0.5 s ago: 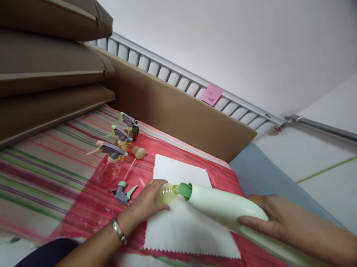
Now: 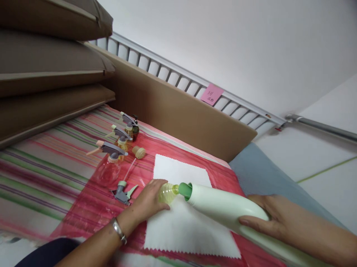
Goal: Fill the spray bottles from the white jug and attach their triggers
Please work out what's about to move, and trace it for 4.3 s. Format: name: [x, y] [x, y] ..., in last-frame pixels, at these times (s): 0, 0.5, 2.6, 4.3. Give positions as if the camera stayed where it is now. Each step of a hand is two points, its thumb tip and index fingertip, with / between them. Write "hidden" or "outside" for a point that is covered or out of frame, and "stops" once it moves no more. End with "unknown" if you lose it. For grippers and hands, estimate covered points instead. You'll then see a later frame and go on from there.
white jug with green spout: hidden [239, 226] hidden [192, 171]
clear yellow spray bottle: [166, 194] [164, 192] [164, 222] [154, 209]
grey and green spray trigger: [122, 194] [122, 194] [122, 194] [226, 172]
left hand: [168, 208]/[169, 183] [167, 206]/[167, 182] [163, 250]/[167, 207] [157, 238]/[155, 196]

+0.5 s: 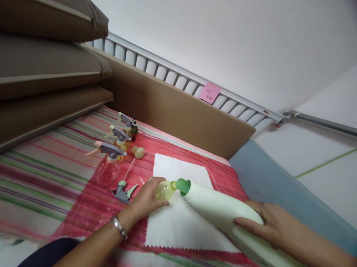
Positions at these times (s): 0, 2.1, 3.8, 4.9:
white jug with green spout: [237, 221] hidden [191, 169] [191, 169]
clear yellow spray bottle: [164, 191] [164, 220] [154, 207] [167, 209]
grey and green spray trigger: [122, 194] [122, 194] [223, 168] [187, 205]
left hand: [167, 204]/[166, 181] [164, 247]/[167, 205] [157, 235]/[155, 194] [173, 232]/[170, 198]

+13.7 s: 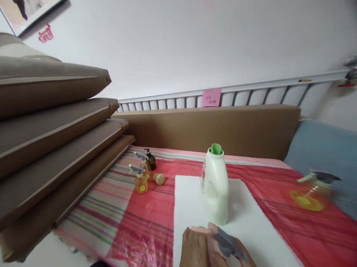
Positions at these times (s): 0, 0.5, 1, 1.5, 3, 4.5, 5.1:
clear pink spray bottle: [211, 251] outside outside outside [180, 265] [166, 253] [184, 245]
grey and pink spray trigger: hidden hidden outside outside outside [143, 222] [143, 222]
left hand: [209, 247]/[213, 235] outside/[218, 265] outside outside/[213, 265] outside/[184, 246] [170, 263]/[157, 230] [188, 253]/[179, 226]

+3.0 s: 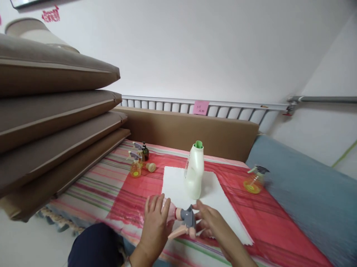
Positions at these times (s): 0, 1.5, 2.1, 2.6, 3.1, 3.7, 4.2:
white jug with green spout: [195, 171] [195, 171] [193, 172] [224, 195] [226, 208] [230, 228] [232, 225]
clear pink spray bottle: [167, 211] [157, 208] [167, 210] [167, 209] [172, 209] [174, 209] [176, 210]
grey and pink spray trigger: [187, 220] [136, 196] stops
left hand: [166, 217]/[171, 200] [160, 210]/[152, 192] [170, 214]/[165, 197] [171, 211]/[165, 197] [176, 216]/[170, 198] [178, 218]/[174, 199] [179, 220]/[175, 199]
right hand: [194, 203]/[189, 207] [162, 197]/[163, 200] [192, 170]/[195, 173] [226, 179]/[233, 188] unknown

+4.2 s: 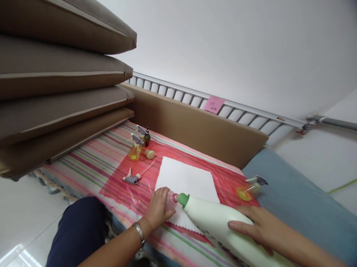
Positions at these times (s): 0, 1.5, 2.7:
white jug with green spout: [229, 230] [229, 224] [230, 223]
right hand: [229, 220]/[235, 229] [227, 215]/[234, 221] [227, 216]/[234, 219]

